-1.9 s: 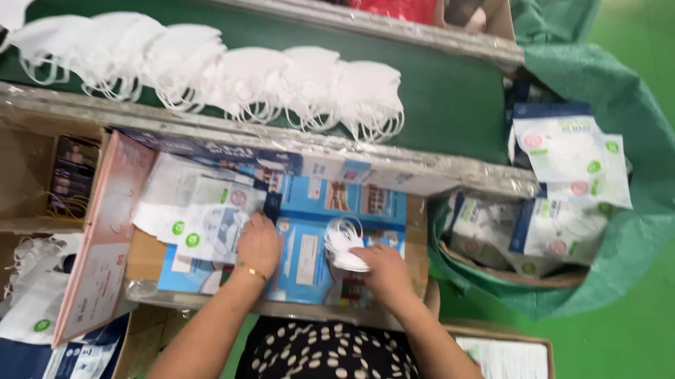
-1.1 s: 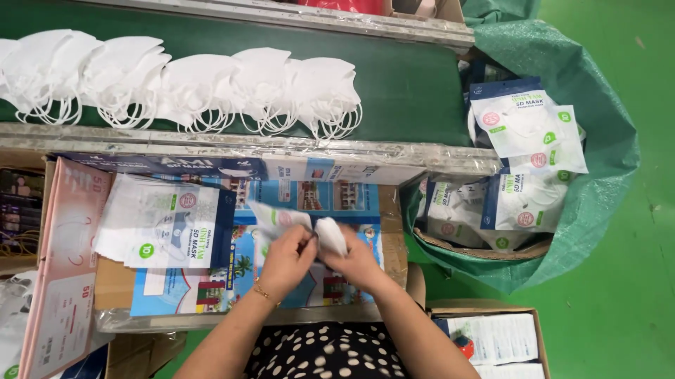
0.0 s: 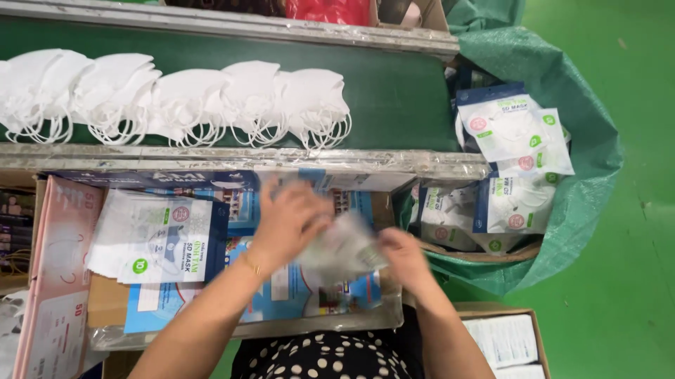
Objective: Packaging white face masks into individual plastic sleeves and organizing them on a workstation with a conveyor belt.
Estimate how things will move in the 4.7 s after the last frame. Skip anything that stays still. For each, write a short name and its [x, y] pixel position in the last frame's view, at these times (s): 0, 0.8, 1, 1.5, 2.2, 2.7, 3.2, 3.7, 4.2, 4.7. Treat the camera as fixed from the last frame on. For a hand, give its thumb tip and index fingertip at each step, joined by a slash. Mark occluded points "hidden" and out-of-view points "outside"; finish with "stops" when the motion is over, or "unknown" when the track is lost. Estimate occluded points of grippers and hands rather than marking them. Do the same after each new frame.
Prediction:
stack of white face masks: [314, 102] [354, 235] [331, 247] [326, 265] [314, 252] [332, 242] [336, 268] hidden hidden hidden
stack of white face masks: [251, 98] [251, 98] [251, 98] [251, 98] [251, 98] [251, 98] [251, 98] [251, 98] [251, 98] [399, 118]
white and navy mask sleeve: [343, 251] [527, 147] [527, 147] [527, 147] [527, 147] [527, 147] [527, 147] [527, 147] [527, 147] hidden
white and navy mask sleeve: [172, 239] [172, 239] [172, 239] [172, 239] [169, 243] [272, 242] [300, 284] [310, 293] [362, 223] [511, 151]
left hand: [327, 222]/[326, 212] [311, 252]/[294, 199] [310, 274]/[324, 224] [287, 259]/[291, 232] [222, 236]/[215, 237] [313, 263]/[305, 264] [324, 274]/[318, 253] [322, 269]/[313, 256] [329, 202]/[326, 178] [369, 136]/[372, 110]
right hand: [387, 244]/[380, 238] [368, 247]/[371, 228] [335, 270]/[345, 233] [340, 267]/[337, 254] [330, 269]/[317, 255] [324, 251]/[330, 239] [336, 290]/[328, 277] [331, 284]/[330, 271] [405, 231]/[398, 234] [406, 240]/[408, 224]

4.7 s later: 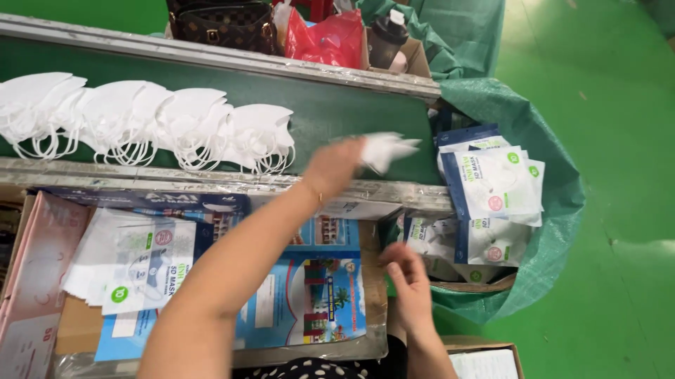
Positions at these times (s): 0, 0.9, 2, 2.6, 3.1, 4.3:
stack of white face masks: [385, 152] [320, 284] [289, 283] [317, 285] hidden hidden
stack of white face masks: [258, 135] [258, 135] [258, 135] [258, 135] [258, 135] [330, 271]
white and navy mask sleeve: [155, 263] [155, 263] [249, 246] [295, 306] [288, 329] [450, 127]
left hand: [357, 167]/[360, 144] [301, 291]/[318, 254] [290, 284]/[280, 269] [307, 284]/[300, 266] [307, 295]/[296, 286] [301, 283]/[294, 232]
right hand: [391, 266]/[392, 252] [321, 292]/[328, 259] [299, 281]/[303, 269] [315, 310]/[307, 301] [314, 310]/[311, 287] [345, 275]/[347, 259]

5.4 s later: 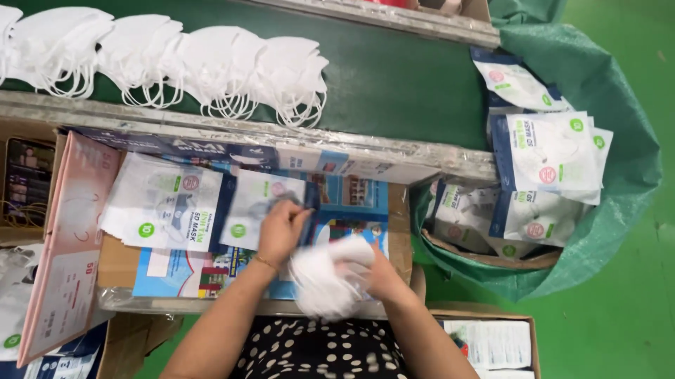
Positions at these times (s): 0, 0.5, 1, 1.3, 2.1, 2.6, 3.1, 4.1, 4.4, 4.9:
stack of white face masks: [329, 274] [353, 241] [352, 244] hidden hidden hidden hidden hidden hidden hidden
stack of white face masks: [287, 74] [287, 74] [287, 74] [287, 74] [287, 74] [390, 193] [345, 245] [437, 310] [314, 283] [319, 307]
white and navy mask sleeve: [266, 211] [295, 231] [317, 284] [323, 269] [432, 153] [503, 83] stops
white and navy mask sleeve: [179, 207] [179, 207] [179, 207] [179, 207] [179, 207] [179, 207] [179, 207] [175, 211] [178, 215] [221, 212]
left hand: [309, 214]/[301, 217] [334, 237]/[329, 237] [327, 247]/[330, 240] [334, 237]/[327, 235] [318, 139]/[304, 92] [367, 208]/[373, 186] [322, 251]/[333, 210] [232, 231]/[228, 212] [238, 220]/[228, 213] [268, 224]/[260, 226]
right hand: [340, 285]/[334, 266] [346, 250]/[340, 243] [347, 278]/[337, 263] [344, 276]/[341, 272] [444, 198]/[428, 194] [400, 223]/[428, 189] [333, 260]/[342, 230] [380, 277]/[368, 260] [336, 276]/[335, 269] [317, 286]/[310, 273]

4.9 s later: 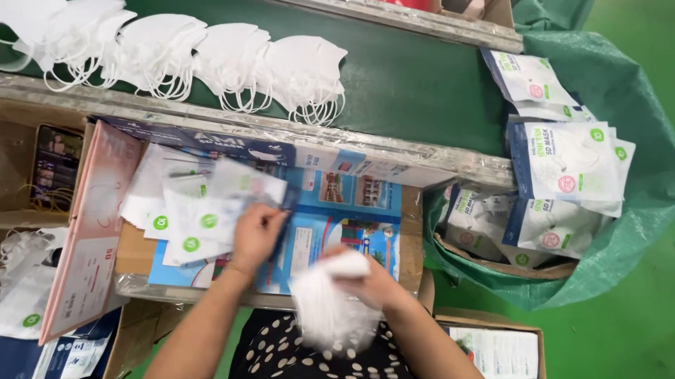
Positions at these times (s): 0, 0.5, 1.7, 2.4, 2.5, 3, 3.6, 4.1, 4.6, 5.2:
stack of white face masks: [332, 300] [355, 232] hidden hidden hidden hidden hidden hidden hidden hidden
stack of white face masks: [304, 74] [304, 74] [304, 74] [380, 218] [372, 231] [363, 234] [369, 226] [345, 243] [355, 241] hidden
white and navy mask sleeve: [241, 200] [298, 221] [357, 226] [490, 109] stops
white and navy mask sleeve: [195, 226] [195, 226] [195, 226] [195, 226] [195, 226] [195, 226] [243, 221] [307, 204] [328, 269] [336, 270]
left hand: [283, 215]/[275, 217] [336, 238]/[326, 239] [341, 193]/[342, 180] [348, 237]/[355, 196] [330, 226]/[321, 167] [347, 240]/[355, 200] [281, 227]/[279, 209] [324, 245]/[320, 240] [337, 249]/[339, 221] [347, 249]/[337, 242]
right hand: [330, 279]/[323, 265] [343, 240]/[348, 232] [398, 232]/[395, 228] [388, 229]/[400, 201] [379, 248]/[395, 216] [354, 252]/[363, 224] [375, 238]/[378, 227] [340, 244]/[346, 231] [349, 263]/[346, 244] [349, 252]/[349, 248]

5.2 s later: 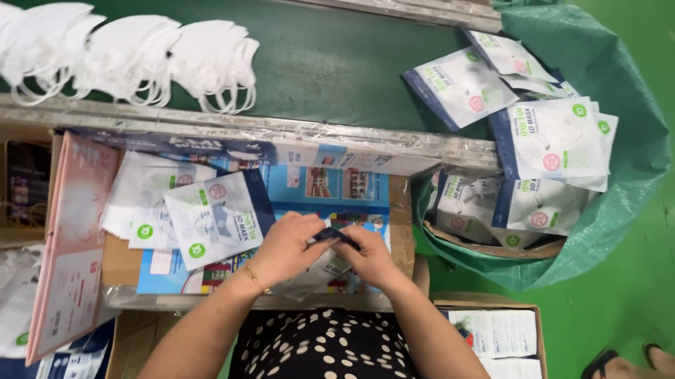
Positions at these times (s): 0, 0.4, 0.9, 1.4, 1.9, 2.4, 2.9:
stack of white face masks: [213, 60] [213, 60] [295, 53] [340, 232] [336, 240] [366, 241] [316, 259]
white and navy mask sleeve: [322, 265] [320, 259] [546, 144] stops
white and navy mask sleeve: [218, 217] [218, 217] [218, 217] [218, 217] [218, 217] [224, 217] [257, 220]
left hand: [332, 243]/[321, 237] [334, 239]/[327, 235] [290, 87]/[281, 55] [323, 258]/[326, 198] [323, 246]/[328, 217] [269, 226]/[269, 209] [299, 225]/[292, 225]
right hand: [337, 245]/[336, 242] [350, 246]/[347, 239] [425, 211]/[416, 196] [345, 251]/[365, 207] [336, 255]/[333, 232] [378, 241]/[375, 236] [321, 268]/[321, 247]

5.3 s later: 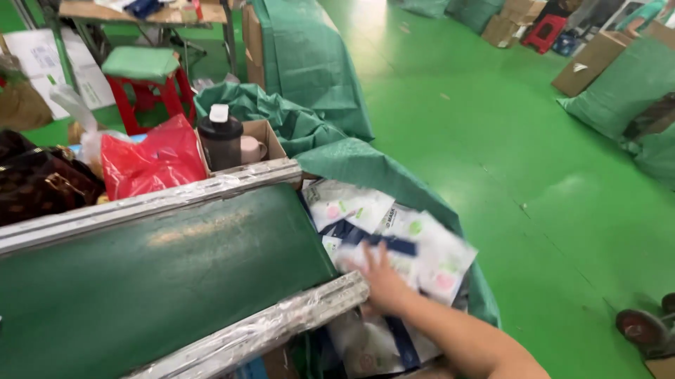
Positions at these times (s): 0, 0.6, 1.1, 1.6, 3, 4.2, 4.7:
stack of white face masks: [11, 341] [11, 341] [11, 341] [11, 341] outside outside hidden
right hand: [368, 294]/[353, 262] [327, 231]/[321, 212] [373, 299]/[375, 290] [365, 361]/[357, 337] outside outside outside

